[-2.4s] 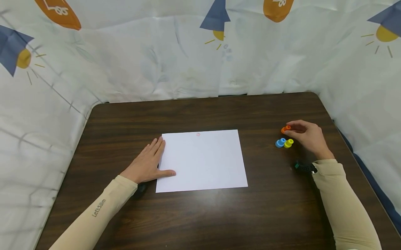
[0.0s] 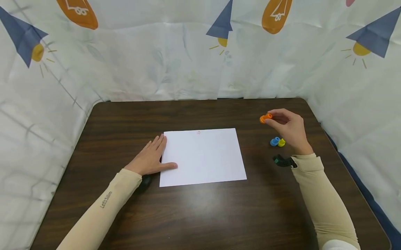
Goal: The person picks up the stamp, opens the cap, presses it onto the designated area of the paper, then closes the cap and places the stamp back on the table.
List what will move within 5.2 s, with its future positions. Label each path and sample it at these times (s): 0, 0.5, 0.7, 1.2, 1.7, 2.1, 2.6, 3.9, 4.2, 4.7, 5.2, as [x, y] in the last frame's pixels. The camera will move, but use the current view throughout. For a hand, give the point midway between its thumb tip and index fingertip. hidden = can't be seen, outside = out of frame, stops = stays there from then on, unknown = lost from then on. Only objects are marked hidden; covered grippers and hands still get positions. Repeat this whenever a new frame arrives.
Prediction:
orange stamp: [267, 117] [247, 111] [236, 109] [214, 105] [186, 112] [175, 116] [173, 120] [169, 120] [166, 120] stops
orange stamp cap: [262, 120] [242, 114] [231, 112] [208, 108] [181, 115] [170, 119] [168, 124] [164, 124] [161, 123] [156, 122] [150, 119]
right hand: [262, 117] [243, 110] [232, 108] [209, 104] [182, 111] [170, 115] [168, 120] [163, 120] [160, 119] stops

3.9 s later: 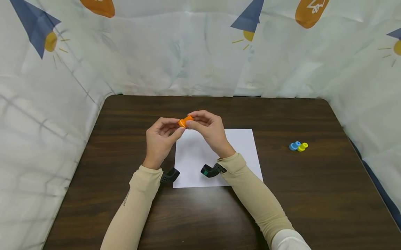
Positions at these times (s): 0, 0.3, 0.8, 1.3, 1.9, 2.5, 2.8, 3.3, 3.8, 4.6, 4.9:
orange stamp: [187, 120] [184, 119] [184, 116] [182, 117] [179, 123] [180, 127] [180, 127] [179, 129] stops
orange stamp cap: [182, 124] [179, 123] [174, 121] [168, 119] stops
left hand: [174, 125] [172, 125] [166, 122] [160, 120] stops
right hand: [181, 119] [178, 118] [178, 115] [176, 116] [172, 123] [172, 128] [172, 128] [172, 130] stops

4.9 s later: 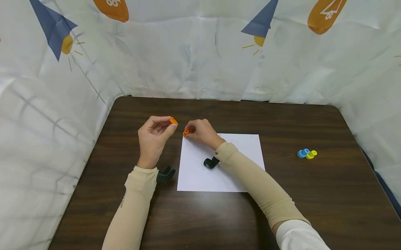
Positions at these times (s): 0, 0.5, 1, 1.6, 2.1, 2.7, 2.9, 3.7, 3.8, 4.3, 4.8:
orange stamp: [186, 133] [186, 133] [187, 134] [187, 135] [190, 133] [199, 134] [203, 135] [230, 130] [231, 131] [239, 135] [239, 139]
orange stamp cap: [174, 121] [173, 122] [173, 121] [174, 122] [176, 122] [181, 124] [183, 124] [210, 129] [214, 131] [224, 138] [226, 142]
left hand: [166, 122] [165, 122] [165, 123] [166, 122] [168, 123] [172, 125] [175, 126] [202, 130] [206, 132] [216, 139] [218, 143]
right hand: [179, 134] [179, 135] [179, 136] [179, 136] [182, 135] [191, 136] [195, 136] [222, 132] [224, 132] [231, 136] [232, 140]

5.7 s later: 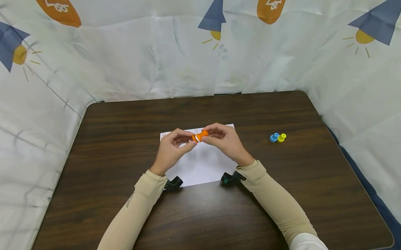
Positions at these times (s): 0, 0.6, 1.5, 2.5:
orange stamp: [202, 135] [201, 136] [203, 136] [233, 127]
orange stamp cap: [195, 138] [196, 139] [197, 139] [228, 130]
left hand: [187, 141] [188, 141] [189, 141] [164, 135]
right hand: [196, 136] [195, 137] [196, 137] [225, 128]

